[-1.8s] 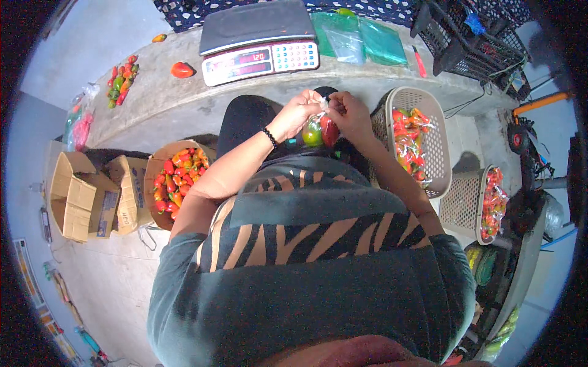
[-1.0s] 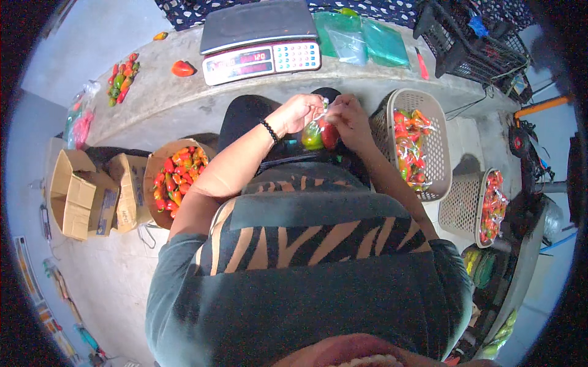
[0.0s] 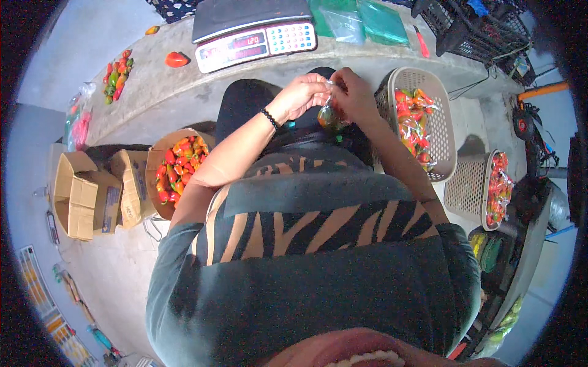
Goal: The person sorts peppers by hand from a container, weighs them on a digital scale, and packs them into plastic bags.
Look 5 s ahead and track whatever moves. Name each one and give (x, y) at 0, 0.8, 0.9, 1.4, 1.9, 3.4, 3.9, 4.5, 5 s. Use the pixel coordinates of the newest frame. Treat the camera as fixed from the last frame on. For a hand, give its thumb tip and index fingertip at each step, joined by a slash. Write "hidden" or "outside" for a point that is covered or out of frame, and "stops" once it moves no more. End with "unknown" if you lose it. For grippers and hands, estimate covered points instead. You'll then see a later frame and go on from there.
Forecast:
left hand: (326, 85)/(328, 87) (323, 85)/(321, 85) (322, 89)/(323, 88) (325, 88)/(325, 81) (321, 86)/(318, 84) (311, 82)/(313, 81) (226, 122)/(222, 112) (217, 175)/(223, 186) (215, 178)/(211, 182)
right hand: (330, 86)/(336, 79) (332, 85)/(333, 77) (333, 84)/(333, 77) (336, 87)/(332, 84) (336, 88)/(328, 84) (322, 89)/(326, 79) (414, 77)/(427, 74) (347, 81)/(350, 76) (356, 82)/(357, 74)

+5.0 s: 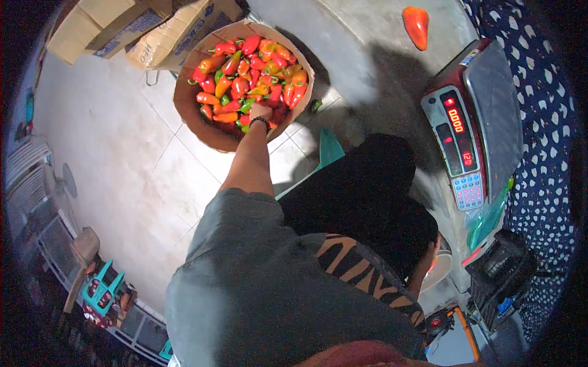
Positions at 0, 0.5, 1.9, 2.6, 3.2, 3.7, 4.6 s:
bunch of three red and orange peppers: hidden hidden (296, 77) (463, 113) (505, 142) stops
left hand: (266, 108)/(258, 103) (273, 89)/(269, 86) (298, 69)/(304, 72) (476, 149)/(480, 125) (503, 167)/(513, 139) (520, 162)/(525, 131) (223, 112)/(206, 109)

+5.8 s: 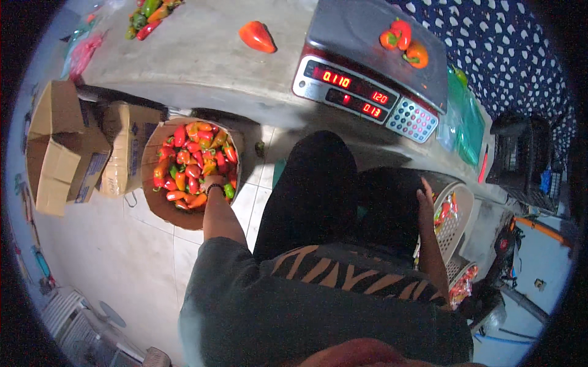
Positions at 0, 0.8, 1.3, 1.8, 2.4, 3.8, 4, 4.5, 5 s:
orange-red pepper with green stem: hidden (378, 13) (377, 27) stops
empty clear plastic bag: hidden hidden hidden hidden (446, 107) (460, 143) (477, 145) (410, 182) (413, 202)
left hand: (223, 178)/(215, 171) (382, 21)/(366, 7) (380, 40)/(368, 17) (362, 165)/(359, 159) (359, 160)/(356, 156) (355, 160)/(353, 156) (356, 162)/(355, 155) (412, 203)/(419, 167) (391, 175)/(394, 170)
right hand: (417, 192)/(421, 179) (414, 187)/(418, 175) (425, 168)/(436, 161) (430, 121)/(433, 119) (442, 120)/(449, 119) (466, 153)/(466, 149) (489, 161)/(490, 157) (402, 191)/(411, 169) (473, 195)/(472, 151)

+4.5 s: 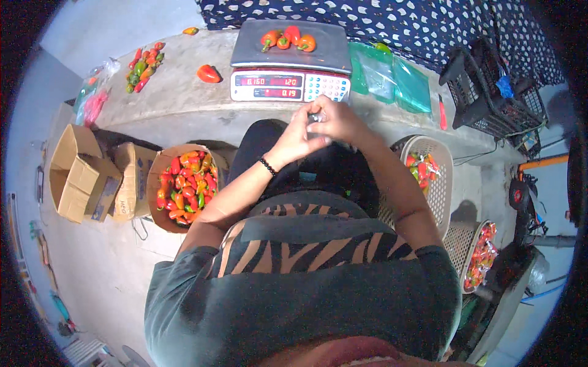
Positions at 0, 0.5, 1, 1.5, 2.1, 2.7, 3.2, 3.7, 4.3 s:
empty clear plastic bag: (315, 119) (291, 114) (292, 116) (376, 141) (359, 156) (337, 163) (331, 157) (327, 155) (338, 148)
small red pepper: hidden hidden hidden hidden hidden (176, 147) (290, 22) (279, 32) (279, 32)
left hand: (325, 135)/(316, 106) (261, 101)/(268, 101) (269, 110)/(272, 103) (226, 165)/(219, 166) (203, 158)/(198, 158) (180, 145)/(176, 143) (292, 29)/(291, 24) (258, 27)/(256, 28) (298, 156)/(308, 140)
right hand: (311, 128)/(313, 111) (315, 78)/(313, 61) (318, 86)/(316, 86) (414, 116)/(414, 114) (374, 143)/(377, 149) (368, 147)/(371, 150) (363, 147)/(367, 146) (363, 147)/(366, 149) (368, 134)/(366, 137)

